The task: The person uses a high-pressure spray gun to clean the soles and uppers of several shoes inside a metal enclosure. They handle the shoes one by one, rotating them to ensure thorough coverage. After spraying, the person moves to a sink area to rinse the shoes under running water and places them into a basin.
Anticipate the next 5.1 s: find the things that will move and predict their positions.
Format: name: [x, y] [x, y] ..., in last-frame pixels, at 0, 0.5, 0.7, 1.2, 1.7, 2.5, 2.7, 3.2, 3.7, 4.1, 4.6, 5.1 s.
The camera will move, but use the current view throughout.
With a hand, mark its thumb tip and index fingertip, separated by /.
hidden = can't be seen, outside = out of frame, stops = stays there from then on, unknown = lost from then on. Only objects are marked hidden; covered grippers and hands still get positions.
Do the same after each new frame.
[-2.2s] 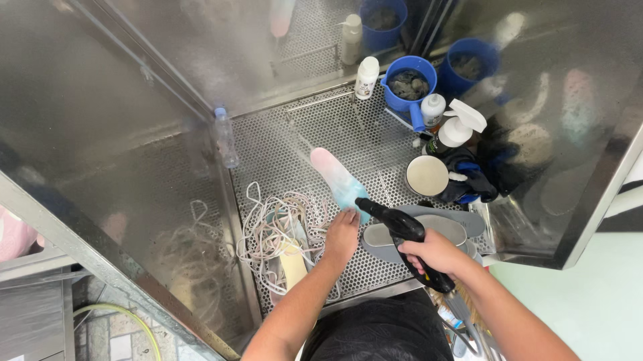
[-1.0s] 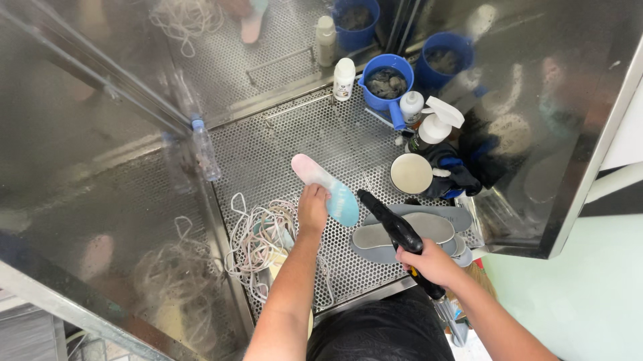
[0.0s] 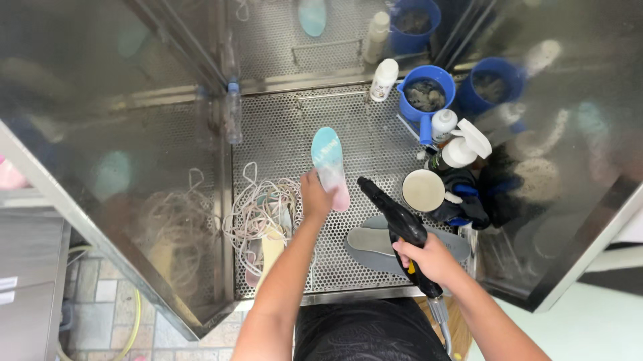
black spray gun: [404, 223] [385, 216] [374, 211] [365, 205] [363, 201] [356, 198] [367, 203] [390, 217] [430, 230] [397, 229] [385, 220] [407, 235]
blue and pink insole: [331, 169] [331, 168] [327, 168] [324, 168] [324, 169] [322, 168] [325, 170] [325, 169] [379, 216] [373, 227] stops
beige insole: [271, 259] [271, 259] [271, 259] [271, 259] [271, 259] [271, 259] [271, 259] [271, 259] [271, 259] [271, 259] [215, 283] [262, 201]
left hand: [334, 188]/[319, 173] [338, 219]/[341, 197] [333, 218]/[340, 198] [331, 219]/[341, 199] [331, 221]/[341, 198] [331, 220]/[342, 200] [332, 221]/[342, 200] [330, 198]/[321, 183] [390, 235]/[387, 228] [324, 252]/[312, 237] [278, 260]/[253, 234] [296, 199]/[290, 188]
right hand: [396, 245]/[400, 250] [376, 231]/[390, 244] [365, 227]/[377, 242] [356, 222]/[367, 236] [355, 218]/[359, 225] [350, 215]/[354, 222] [359, 218]/[366, 229] [380, 235]/[381, 237] [419, 256]/[418, 253] [389, 250]/[390, 252] [378, 238]/[380, 242] [399, 249]/[399, 254]

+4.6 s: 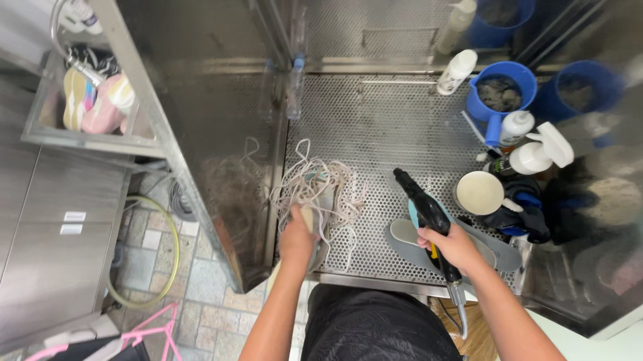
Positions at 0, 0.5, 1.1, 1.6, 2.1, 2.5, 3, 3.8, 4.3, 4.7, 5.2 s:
black spray gun: [431, 215] [452, 233] [440, 219] [418, 198] [415, 191] [407, 177] [403, 169] [401, 183] [394, 176] [390, 174] [389, 167]
beige insole: [296, 241] [389, 163] [381, 146] [367, 146] [367, 148] [364, 148] [362, 150] [359, 154] [357, 154] stops
left hand: [317, 236]/[297, 208] [352, 178]/[347, 166] [383, 224]/[386, 194] [376, 224]/[385, 194] [375, 224]/[387, 196] stops
right hand: [421, 231]/[422, 235] [442, 246]/[440, 251] [425, 233]/[433, 246] [406, 212]/[411, 224] [403, 204]/[409, 219] [396, 189]/[400, 201] [392, 182]/[398, 194] [392, 197]/[397, 207] [387, 188]/[393, 198] [381, 187]/[389, 196] [378, 178]/[384, 188]

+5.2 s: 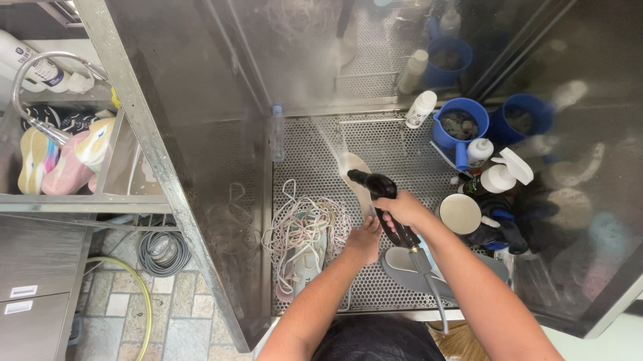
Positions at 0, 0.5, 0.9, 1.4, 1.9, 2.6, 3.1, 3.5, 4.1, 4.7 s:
black spray gun: [384, 192] [419, 225] [422, 229] [408, 210] [400, 203] [393, 205] [405, 210] [430, 226] [444, 236] [436, 241]
beige insole: [358, 185] [367, 194] [366, 197] [364, 193] [364, 192] [363, 193] [364, 192] [366, 193] [368, 169] [370, 181]
left hand: [370, 249]/[379, 224] [374, 251]/[380, 229] [368, 232]/[371, 212] [373, 235]/[372, 211] [373, 235]/[373, 210] [373, 236]/[373, 210] [372, 235]/[372, 212] [374, 210]/[383, 198] [368, 166]/[360, 161] [384, 230]/[387, 216]
right hand: [375, 203]/[382, 212] [411, 242]/[417, 251] [411, 244]/[417, 253] [398, 223]/[401, 231] [391, 217]/[395, 226] [385, 217]/[390, 228] [396, 224]/[399, 232] [418, 243]/[419, 248] [437, 257]/[435, 259] [427, 257]/[432, 266]

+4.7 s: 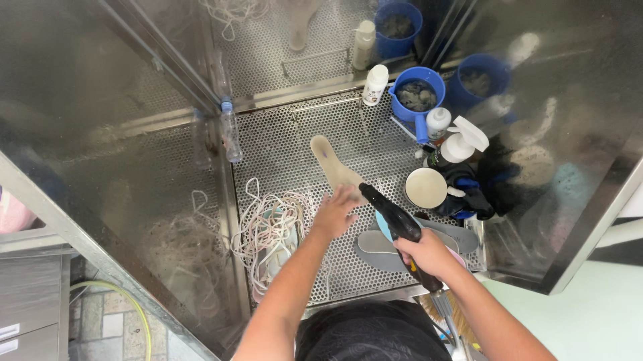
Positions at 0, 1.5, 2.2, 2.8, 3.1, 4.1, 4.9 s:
black spray gun: [403, 225] [377, 193] [381, 208] [378, 212] [371, 209] [402, 235] [395, 224]
left hand: [356, 218]/[358, 202] [341, 226]/[348, 198] [342, 221]/[348, 203] [342, 221]/[349, 203] [342, 221]/[347, 204] [335, 225]/[341, 194] [332, 223]/[341, 195]
right hand: [396, 242]/[402, 251] [372, 208]/[376, 217] [376, 226]/[383, 234] [374, 229]/[379, 231] [366, 226]/[373, 232] [397, 256]/[407, 268] [389, 242]/[397, 249]

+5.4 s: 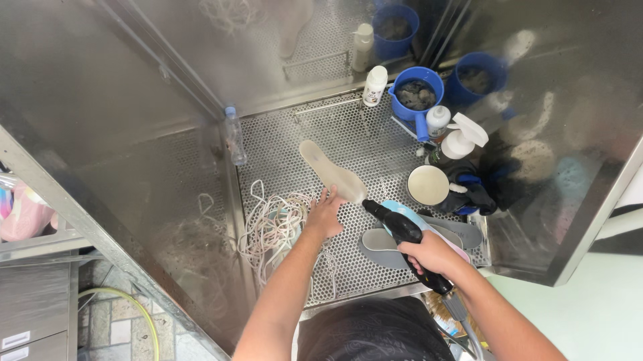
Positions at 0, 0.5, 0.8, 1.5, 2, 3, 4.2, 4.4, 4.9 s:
black spray gun: [404, 230] [406, 225] [403, 219] [396, 223] [393, 219] [380, 211] [385, 208] [394, 208] [429, 232]
beige insole: [332, 172] [333, 172] [329, 171] [349, 195] [346, 193] [345, 192] [345, 191] [346, 193] [336, 187]
left hand: [334, 227]/[343, 202] [329, 218]/[336, 189] [330, 223]/[345, 198] [354, 227]/[347, 199] [359, 222]/[347, 197] [357, 228]/[346, 196] [357, 228]/[346, 199] [357, 229]/[349, 206] [344, 186]/[351, 175]
right hand: [400, 248]/[406, 251] [402, 243]/[407, 249] [397, 239]/[404, 245] [389, 241]/[398, 253] [385, 236]/[396, 247] [372, 225]/[376, 224] [378, 224]/[382, 230] [385, 226]/[389, 231] [423, 257]/[425, 258]

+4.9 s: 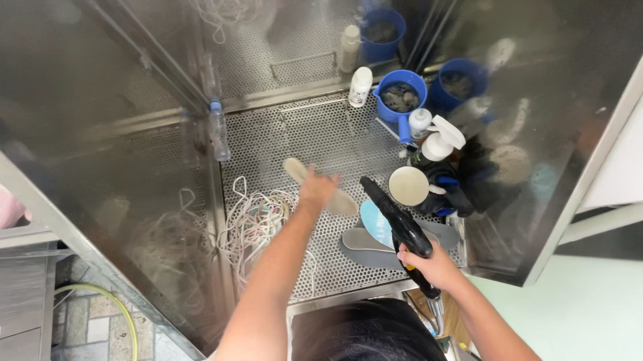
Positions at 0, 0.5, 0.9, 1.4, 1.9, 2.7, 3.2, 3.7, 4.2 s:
black spray gun: [407, 231] [393, 232] [375, 230] [364, 219] [344, 204] [335, 184] [335, 188] [337, 188] [398, 221]
beige insole: [320, 188] [306, 172] [308, 180] stops
left hand: [328, 186]/[335, 176] [321, 204]/[315, 185] [333, 236]/[337, 209] [330, 238]/[337, 211] [330, 238]/[335, 211] [326, 239]/[335, 214] [326, 239]/[335, 214] [327, 240]/[336, 214] [326, 211]/[312, 200]
right hand: [400, 256]/[402, 256] [388, 253]/[391, 256] [370, 247]/[384, 261] [357, 235]/[369, 247] [340, 220]/[349, 230] [331, 200]/[339, 208] [331, 203]/[337, 209] [333, 203]/[339, 208] [392, 244]/[393, 242]

